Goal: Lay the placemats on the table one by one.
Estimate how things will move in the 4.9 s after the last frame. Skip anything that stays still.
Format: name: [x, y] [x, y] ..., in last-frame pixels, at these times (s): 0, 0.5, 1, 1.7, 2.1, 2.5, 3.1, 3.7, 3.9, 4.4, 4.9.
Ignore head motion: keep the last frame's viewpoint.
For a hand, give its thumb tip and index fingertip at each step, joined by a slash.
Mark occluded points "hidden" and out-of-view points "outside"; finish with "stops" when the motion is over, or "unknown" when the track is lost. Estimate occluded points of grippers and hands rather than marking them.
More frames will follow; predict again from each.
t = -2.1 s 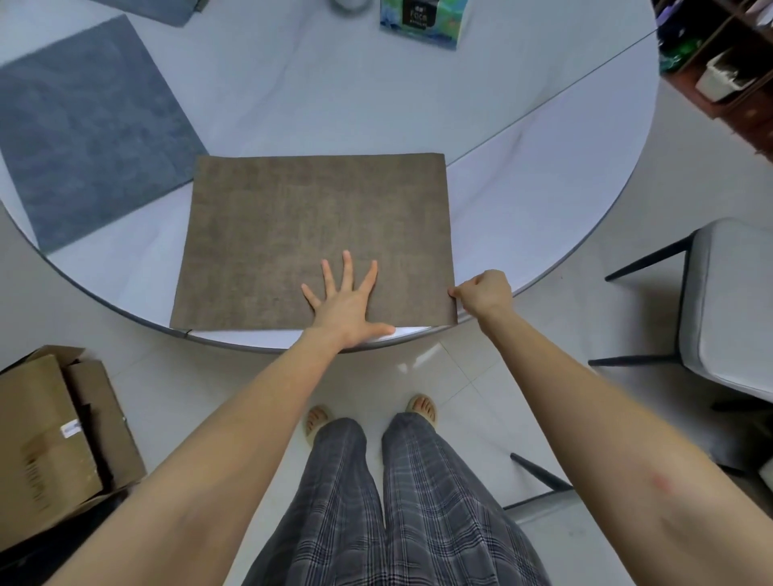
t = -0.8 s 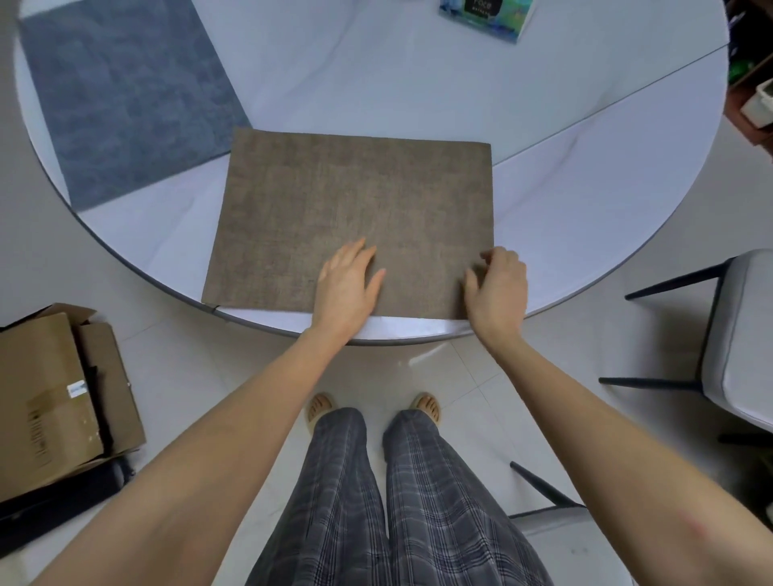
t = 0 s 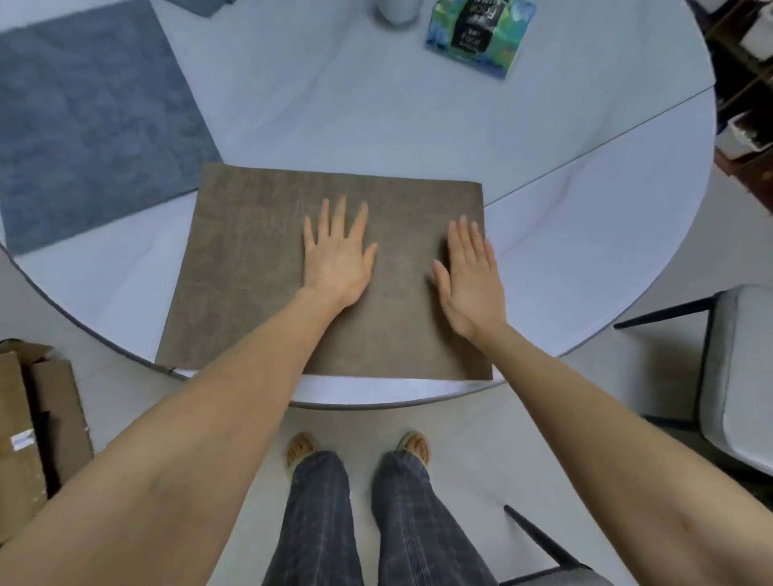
blue-grey placemat: [199, 6] [199, 6] [199, 6] [199, 6] [199, 6] [199, 6] [199, 6] [199, 6] [199, 6] [199, 6] outside
left hand: [373, 241]/[360, 202] [376, 222]/[367, 189] [276, 196]/[273, 166] [233, 313]/[216, 268] [236, 319]/[225, 272] [189, 293]/[183, 276] outside outside outside outside outside
right hand: [440, 259]/[457, 224] [455, 209]/[476, 179] [288, 251]/[302, 217] [285, 253]/[300, 218] [307, 330]/[313, 288] [320, 304]/[337, 291] outside outside outside outside outside

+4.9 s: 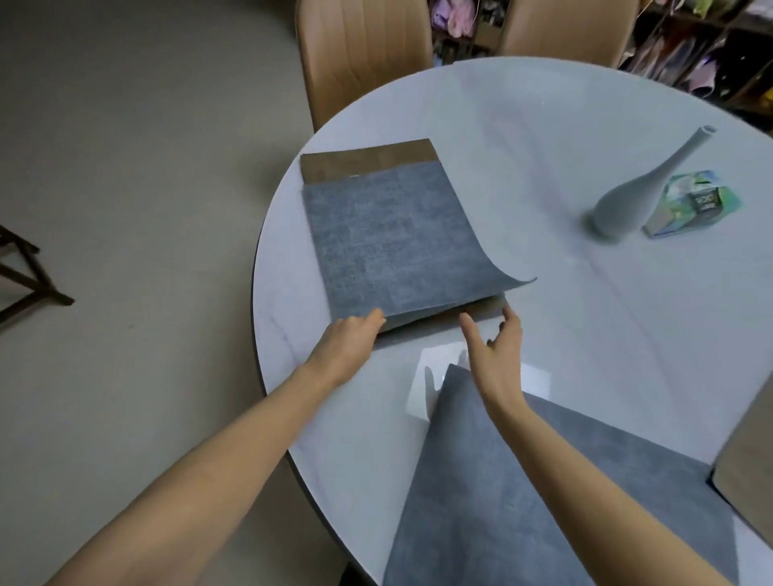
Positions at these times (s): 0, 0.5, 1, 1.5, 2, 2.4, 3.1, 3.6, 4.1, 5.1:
blue-grey placemat: [399, 242] [467, 357] [440, 359] [601, 430] outside outside outside outside outside outside
left hand: [380, 318]/[372, 323] [411, 322]/[403, 313] [385, 330]/[371, 338] [666, 385]/[659, 391] outside outside outside outside outside outside
right hand: [463, 315]/[497, 306] [585, 378]/[575, 368] [489, 355]/[506, 388] [739, 426]/[692, 452] outside outside outside outside outside outside

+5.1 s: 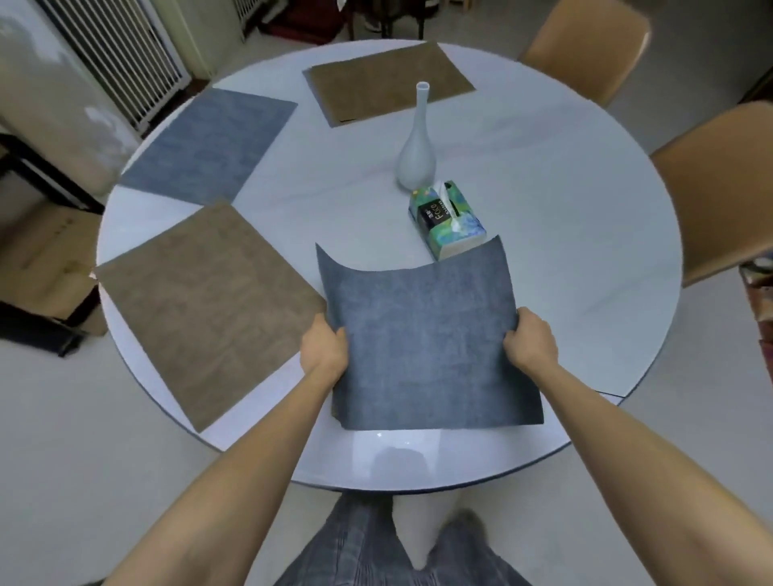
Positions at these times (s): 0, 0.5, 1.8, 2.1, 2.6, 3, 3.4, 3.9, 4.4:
blue-grey placemat: [425, 344] [444, 355] [442, 375] [442, 375] [459, 366] [448, 378] [453, 374] stops
left hand: [338, 328]/[329, 328] [359, 380]/[331, 372] [341, 439]/[328, 444] [342, 441]/[328, 447] [354, 428]/[332, 424] [486, 442]/[456, 377] [542, 425]/[496, 371] [544, 419]/[495, 369] [542, 416]/[497, 369]
right hand: [518, 333]/[514, 329] [459, 380]/[461, 339] [438, 461]/[418, 446] [441, 461]/[423, 451] [446, 453]/[440, 449] [536, 415]/[546, 398] [579, 399]/[594, 408] [578, 397]/[590, 403] [572, 390]/[585, 404]

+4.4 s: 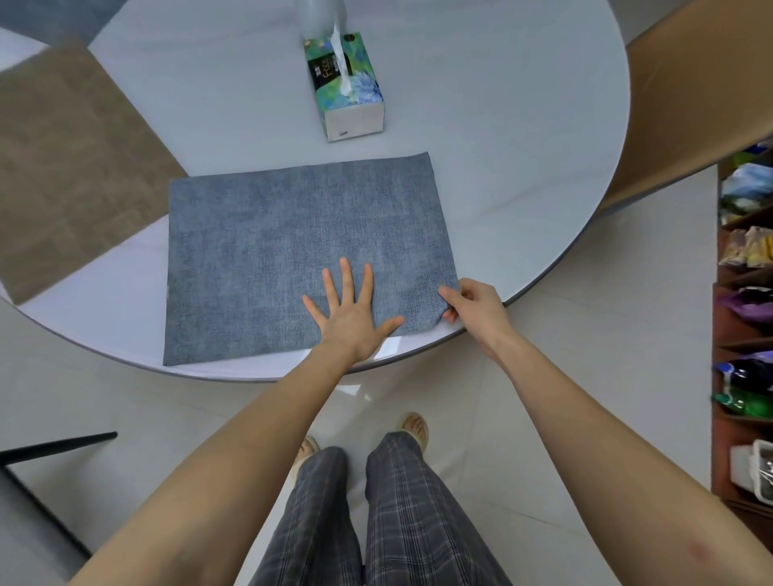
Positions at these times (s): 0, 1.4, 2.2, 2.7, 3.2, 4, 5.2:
left hand: [404, 314]/[367, 262] [341, 211]/[326, 181] [241, 210]/[238, 180] [225, 279]/[205, 246] [219, 292]/[205, 259] outside outside
right hand: [443, 289]/[449, 303] [363, 197]/[367, 167] [260, 249]/[272, 217] [258, 246]/[268, 212] [325, 290]/[338, 255] [50, 162]/[57, 181] outside

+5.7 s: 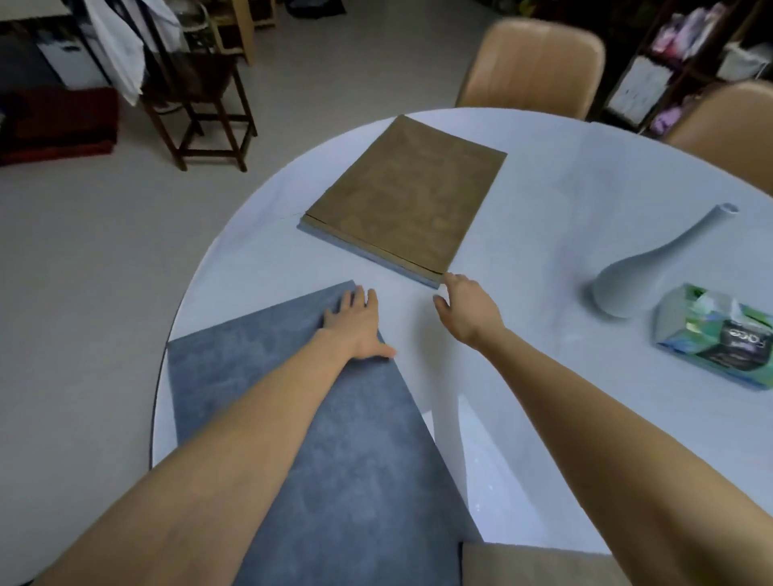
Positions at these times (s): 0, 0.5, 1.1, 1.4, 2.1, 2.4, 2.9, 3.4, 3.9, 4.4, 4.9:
brown placemat: [411, 191] [411, 191] [411, 186] [418, 174] [540, 291] outside outside outside outside outside outside
left hand: [396, 353]/[369, 286] [386, 363]/[362, 289] [387, 363]/[362, 289] [384, 359]/[369, 288] [559, 215]/[536, 230] unknown
right hand: [439, 291]/[445, 286] [404, 261]/[412, 241] [414, 255]/[411, 233] [448, 233]/[428, 231] [769, 326]/[748, 322] unknown

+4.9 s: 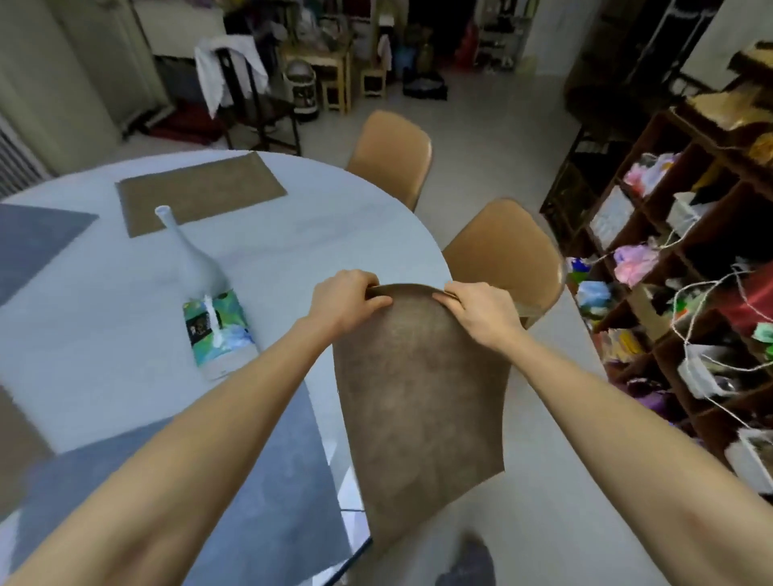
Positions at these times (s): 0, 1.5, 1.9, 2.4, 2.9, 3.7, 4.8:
brown placemat: [420, 405] [383, 312] [386, 315] stops
left hand: [391, 294]/[372, 301] [418, 330]/[375, 324] [389, 389]/[372, 411] [378, 398]/[383, 398] [380, 397]/[383, 413] [388, 406]/[395, 412] [443, 290]/[400, 292]
right hand: [435, 290]/[446, 303] [400, 277]/[383, 250] [443, 347]/[394, 319] [439, 343]/[405, 323] [444, 333]/[425, 334] [445, 331]/[425, 330] [434, 254]/[442, 255]

